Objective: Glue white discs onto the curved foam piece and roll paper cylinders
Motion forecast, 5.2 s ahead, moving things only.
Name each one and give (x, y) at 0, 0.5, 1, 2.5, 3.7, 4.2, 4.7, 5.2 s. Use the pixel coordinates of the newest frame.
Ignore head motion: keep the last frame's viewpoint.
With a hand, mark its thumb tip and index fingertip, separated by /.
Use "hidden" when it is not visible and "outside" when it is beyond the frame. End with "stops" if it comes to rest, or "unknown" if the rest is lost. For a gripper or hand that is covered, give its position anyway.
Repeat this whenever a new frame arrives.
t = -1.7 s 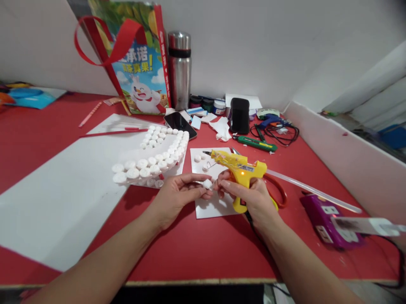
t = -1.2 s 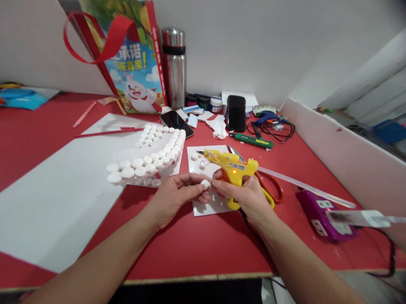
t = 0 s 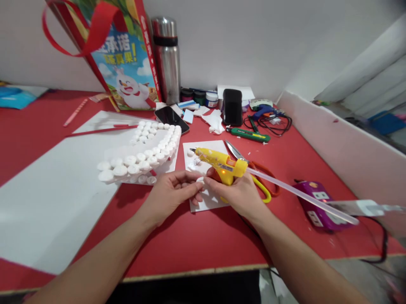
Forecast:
yellow hot glue gun: (223, 165) (233, 163) (253, 182) (254, 168) (234, 184) (244, 174) (246, 174) (253, 181)
small white disc: (200, 181) (197, 175) (196, 173) (197, 174) (202, 180) (201, 181) (201, 183) (198, 178)
left hand: (208, 183)/(204, 180) (200, 177)/(199, 177) (199, 175)/(195, 173) (199, 178)/(199, 171) (204, 180)/(202, 179) (202, 179)/(204, 175) (203, 183)/(204, 178) (198, 179)/(198, 173)
right hand: (204, 176)/(210, 181) (217, 166)/(216, 179) (236, 189)/(240, 214) (240, 172)/(231, 181) (214, 187)/(210, 184) (226, 180)/(219, 181) (234, 178)/(225, 186) (238, 187)/(229, 193)

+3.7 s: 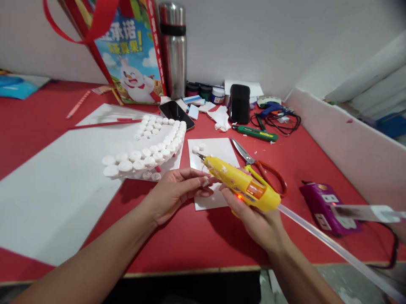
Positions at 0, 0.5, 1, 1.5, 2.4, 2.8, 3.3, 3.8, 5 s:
yellow hot glue gun: (244, 185) (254, 175) (257, 175) (264, 182) (266, 199) (263, 197) (272, 187) (258, 174) (260, 178)
small white disc: (209, 179) (208, 180) (208, 182) (205, 176) (203, 174) (203, 174) (202, 181) (165, 183) (167, 177)
left hand: (211, 179)/(209, 177) (209, 178)/(211, 173) (211, 182)/(211, 176) (205, 178)/(204, 171) (200, 176)/(201, 168) (199, 177)/(200, 169) (201, 185)/(200, 179) (159, 193)/(165, 180) (163, 188)/(168, 170)
right hand: (223, 187)/(218, 183) (235, 180)/(227, 181) (243, 178)/(234, 186) (248, 187)/(237, 193) (245, 202)/(251, 229) (243, 198)/(251, 226) (253, 188)/(255, 216) (243, 175)/(244, 201) (243, 179)/(244, 205)

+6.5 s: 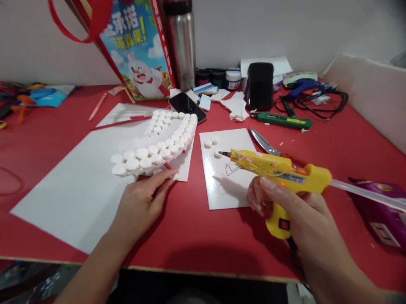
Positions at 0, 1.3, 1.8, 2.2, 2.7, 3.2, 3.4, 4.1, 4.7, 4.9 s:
yellow hot glue gun: (284, 174) (285, 173) (309, 166) (320, 166) (324, 163) (337, 165) (321, 183) (291, 210) (286, 207) (287, 208)
small white disc: (215, 141) (215, 141) (215, 141) (215, 141) (217, 139) (248, 128) (224, 178) (208, 176) stops
left hand: (171, 183)/(176, 169) (172, 181)/(174, 171) (156, 193)/(164, 187) unknown
right hand: (262, 176)/(267, 208) (263, 174)/(267, 201) (289, 165)/(283, 190) (297, 165)/(289, 190) (300, 160)/(290, 186) (311, 162)/(298, 188) (295, 184)/(279, 195) (266, 215)/(268, 238) (257, 210)/(271, 239) (257, 211)/(273, 242)

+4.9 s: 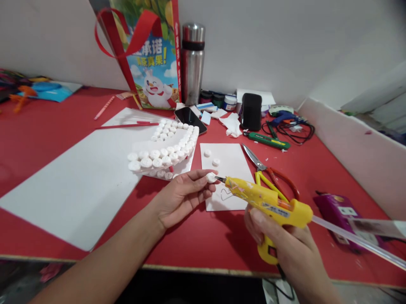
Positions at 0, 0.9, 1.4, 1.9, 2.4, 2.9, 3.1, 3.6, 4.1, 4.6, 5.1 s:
yellow hot glue gun: (271, 206) (272, 209) (277, 212) (276, 211) (275, 211) (275, 213) (275, 210) (282, 209) (273, 179) (276, 182) (277, 183)
small white disc: (211, 177) (211, 177) (212, 178) (213, 179) (212, 178) (212, 178) (213, 178) (213, 180) (182, 182) (188, 179) (187, 177)
left hand: (208, 181)/(213, 172) (208, 181)/(210, 172) (211, 182)/(211, 172) (211, 184)/(212, 174) (210, 183)/(212, 174) (208, 183)/(211, 173) (208, 183)/(212, 173) (210, 182)/(210, 175) (180, 187)/(183, 177) (187, 181)/(187, 180) (185, 187)/(185, 173)
right hand: (250, 208)/(260, 235) (249, 209)/(259, 234) (249, 214)/(245, 219) (250, 212)/(250, 230) (247, 212)/(253, 234) (248, 214)/(255, 236) (249, 214)/(256, 236) (260, 210)/(256, 229) (258, 182)/(251, 195) (260, 184)/(255, 198) (262, 185)/(256, 200)

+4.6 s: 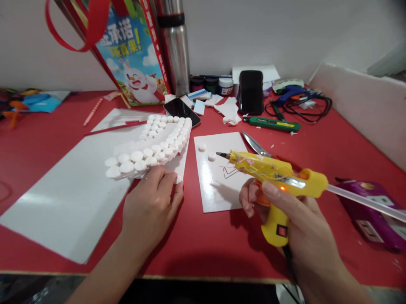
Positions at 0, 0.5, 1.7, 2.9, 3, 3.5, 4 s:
left hand: (178, 182)/(179, 180) (176, 188)/(175, 173) (174, 189)/(175, 169) (173, 186)/(180, 177) (173, 186)/(179, 177) (173, 187)/(180, 176) (141, 198)/(147, 192)
right hand: (259, 180)/(253, 199) (262, 182)/(255, 200) (261, 182)/(255, 200) (258, 179)/(252, 195) (258, 179)/(253, 196) (257, 178)/(252, 197) (266, 173)/(261, 187)

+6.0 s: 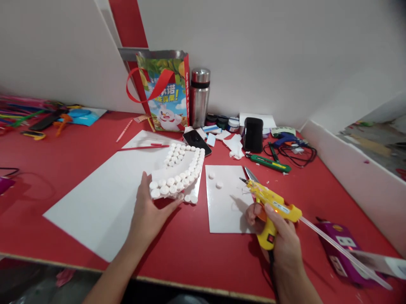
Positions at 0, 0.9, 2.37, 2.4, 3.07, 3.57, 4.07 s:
yellow hot glue gun: (274, 205) (258, 153) (230, 152) (230, 152) (259, 154) (278, 180) (278, 186)
curved foam piece covered with white discs: (179, 173) (180, 172) (172, 174) (172, 174) stops
small white disc: (188, 198) (188, 197) (174, 201) (173, 202) (164, 199) (150, 193) (149, 193)
small white disc: (194, 200) (194, 199) (181, 205) (180, 205) (170, 204) (152, 200) (151, 199)
left hand: (177, 197)/(142, 171) (157, 196)/(142, 173) (167, 204)/(165, 196) (166, 204)/(164, 197) (158, 195)/(159, 188) (150, 188)/(151, 183) unknown
right hand: (264, 204)/(258, 214) (248, 153)/(240, 157) (222, 151)/(219, 153) (222, 151)/(220, 154) (249, 152)/(247, 156) (271, 176)/(266, 180) (270, 183)/(264, 186)

